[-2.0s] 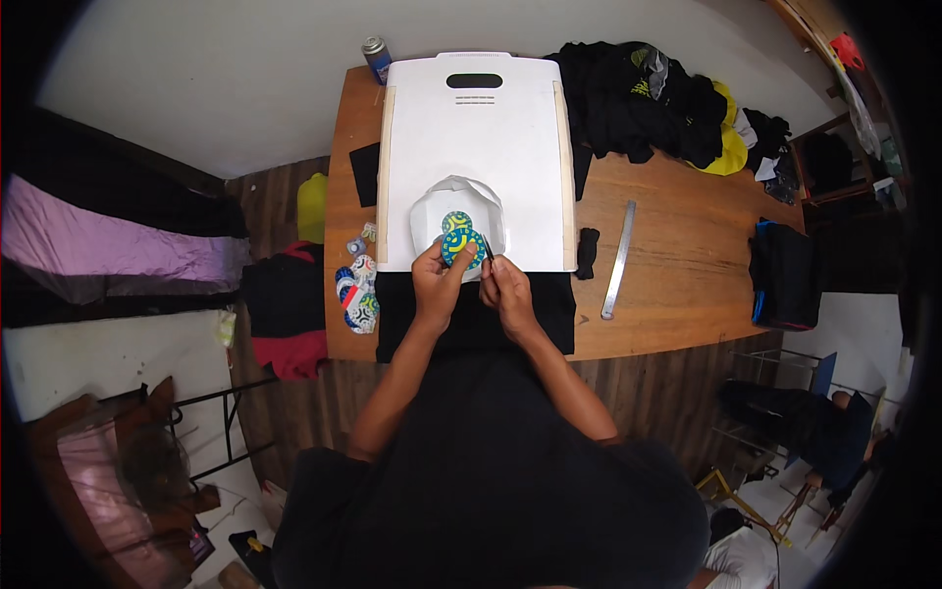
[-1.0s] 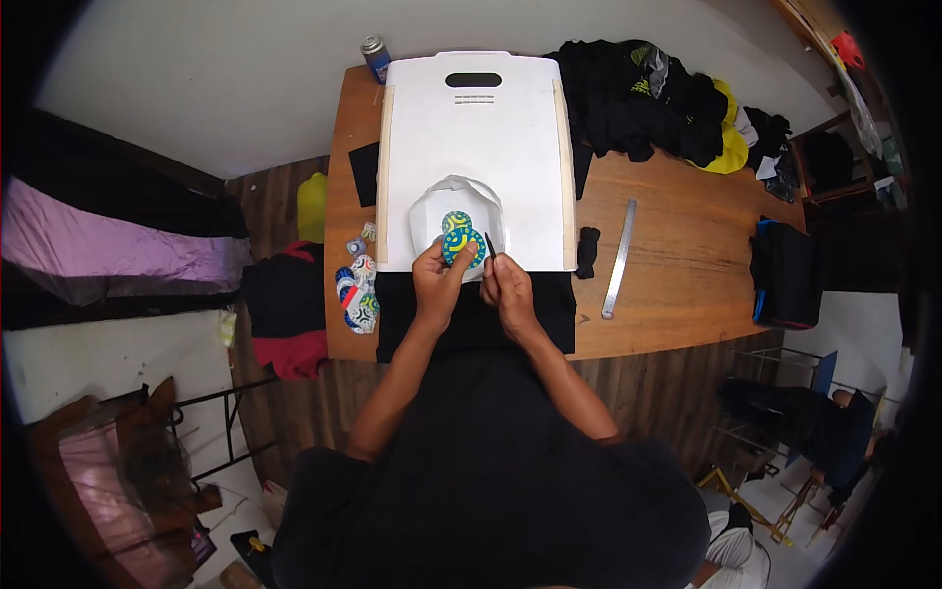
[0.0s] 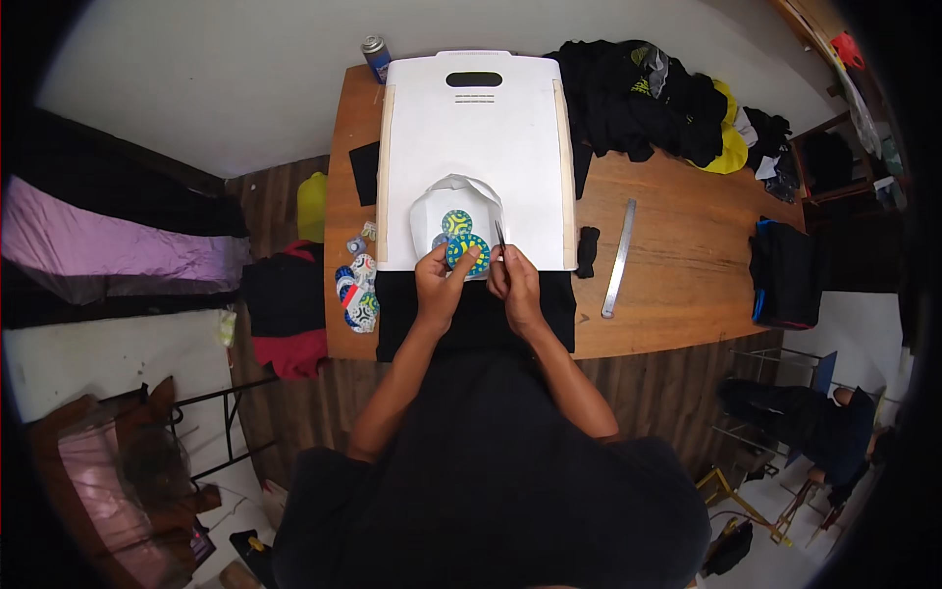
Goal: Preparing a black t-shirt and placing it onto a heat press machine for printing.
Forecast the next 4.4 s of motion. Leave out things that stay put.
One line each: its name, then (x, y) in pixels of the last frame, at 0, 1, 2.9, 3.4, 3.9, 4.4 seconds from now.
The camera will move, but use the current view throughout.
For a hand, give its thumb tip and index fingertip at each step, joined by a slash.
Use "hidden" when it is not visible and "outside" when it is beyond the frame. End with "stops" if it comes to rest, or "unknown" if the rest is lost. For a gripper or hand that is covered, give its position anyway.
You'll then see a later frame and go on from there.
right hand: (503, 244)/(485, 254) (494, 257)/(481, 275) stops

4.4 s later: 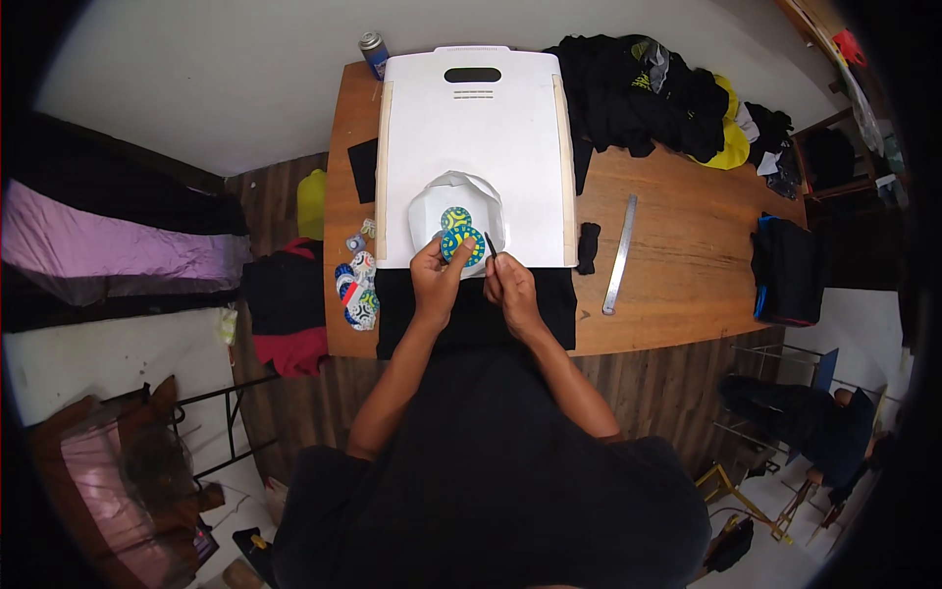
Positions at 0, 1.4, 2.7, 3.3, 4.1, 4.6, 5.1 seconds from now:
round blue and yellow patch: (462, 246) (452, 250) (319, 296) (319, 296) hidden hidden hidden
small red-handled scissors: (492, 252) (499, 258) (356, 317) (351, 309) hidden hidden hidden
white paper tray with patches: (455, 215) (455, 215) (455, 215) (455, 215) (421, 235) (337, 262) (329, 292)
left hand: (465, 236)/(466, 234) (453, 240)/(455, 235) (324, 298)/(309, 284) (332, 318)/(328, 308) (333, 297)/(335, 283) (295, 296)/(291, 280) (295, 310)/(293, 298)
right hand: (496, 252)/(481, 272) (502, 259)/(488, 277) (349, 318)/(350, 314) (346, 310)/(354, 298) (397, 279)/(418, 268) (345, 306)/(361, 289) (398, 317)/(405, 310)

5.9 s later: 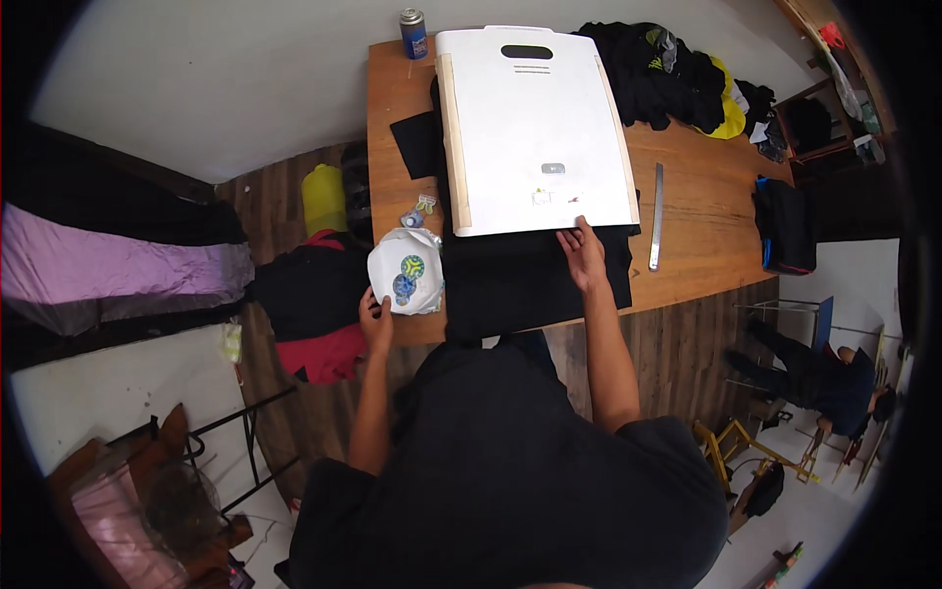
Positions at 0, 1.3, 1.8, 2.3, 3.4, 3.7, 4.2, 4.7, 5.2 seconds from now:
white heat press lid: (536, 127) (558, 84) (574, 1) outside outside stops
metal ruler: (656, 218) hidden hidden (659, 200) stops
small folded black cloth: hidden hidden hidden (637, 199) (637, 199) (637, 199) (639, 192) (636, 191) (612, 105)
left hand: (381, 293)/(366, 281) (523, 205)/(504, 147) (558, 6)/outside outside (582, 266)/(579, 233) (570, 305)/(568, 283) (570, 251)/(566, 241) (606, 249)/(613, 227) (573, 252)/(572, 223)
right hand: (576, 214)/(566, 214) (651, 132)/(608, 131) (716, 82)/(689, 58) (673, 212)/(677, 211) (670, 223)/(680, 211) (668, 218)/(680, 210) (643, 182)/(655, 171) (639, 180)/(651, 169) (624, 100)/(631, 90)

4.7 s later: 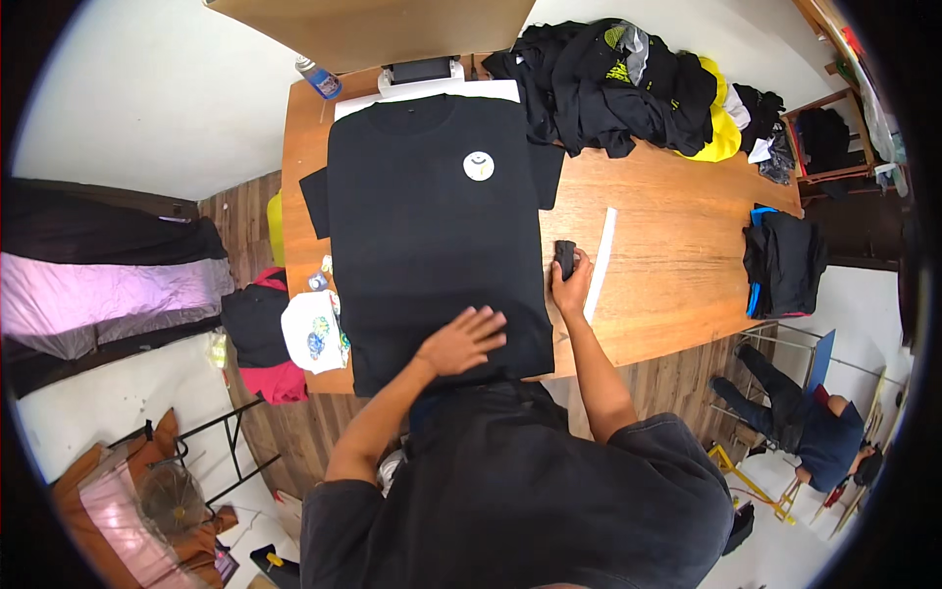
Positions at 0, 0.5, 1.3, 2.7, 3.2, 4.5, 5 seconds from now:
small folded black cloth: (564, 261) (516, 169) (473, 173) (476, 151) (475, 150) (475, 151) (468, 155)
left hand: (478, 353)/(492, 328) (440, 353)/(440, 323) (427, 345)/(415, 318) (438, 350)/(419, 314) unknown
right hand: (553, 259)/(573, 244) (508, 178)/(520, 162) (484, 174)/(479, 165) (489, 154)/(486, 145) (487, 151)/(484, 142) (454, 156)/(463, 150) (446, 159)/(455, 153)

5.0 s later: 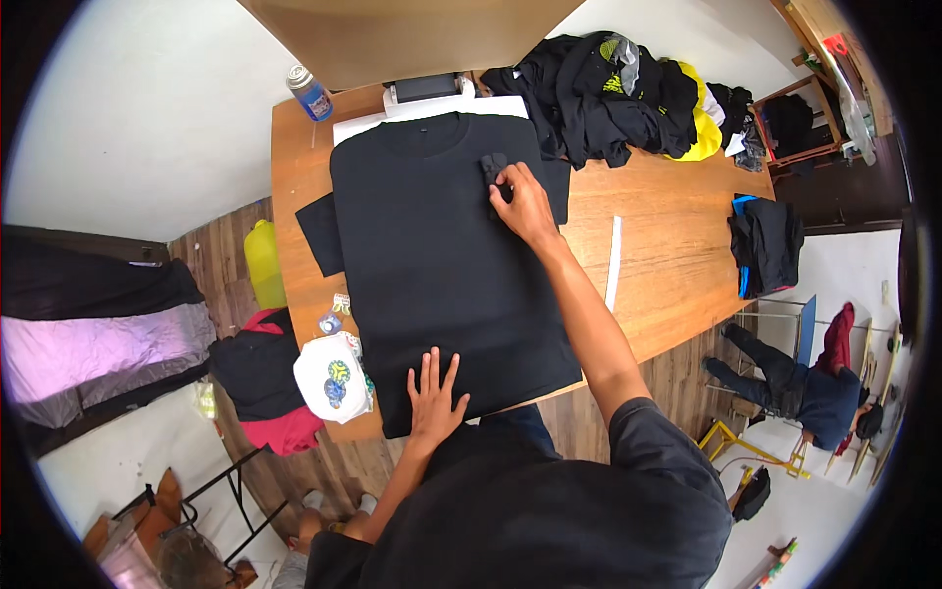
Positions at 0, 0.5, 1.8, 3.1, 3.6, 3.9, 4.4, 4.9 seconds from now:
small folded black cloth: (497, 177) (490, 179) (522, 178) (497, 190) (496, 197) (497, 178) (498, 173) (501, 185)
right hand: (490, 184)/(500, 177) (484, 187)/(493, 180) (513, 187)/(522, 182) (511, 191)/(506, 187) (510, 198)/(506, 192) (509, 182)/(506, 177) (510, 178)/(506, 172) (513, 188)/(509, 183)

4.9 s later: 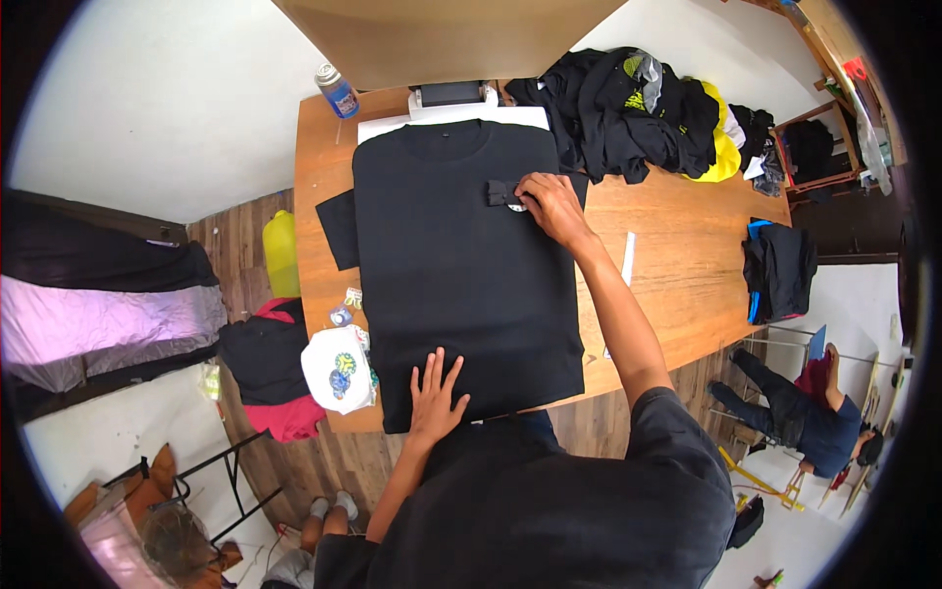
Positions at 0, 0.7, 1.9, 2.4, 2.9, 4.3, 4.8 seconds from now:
small folded black cloth: (509, 193) (511, 204) (509, 187) (602, 278) (593, 313) (607, 325) (607, 325)
right hand: (521, 196)/(517, 191) (523, 205)/(521, 201) (523, 191)/(519, 188) (602, 289)/(605, 285) (590, 361)/(593, 339) (588, 403)/(600, 384) (566, 401)/(575, 401)

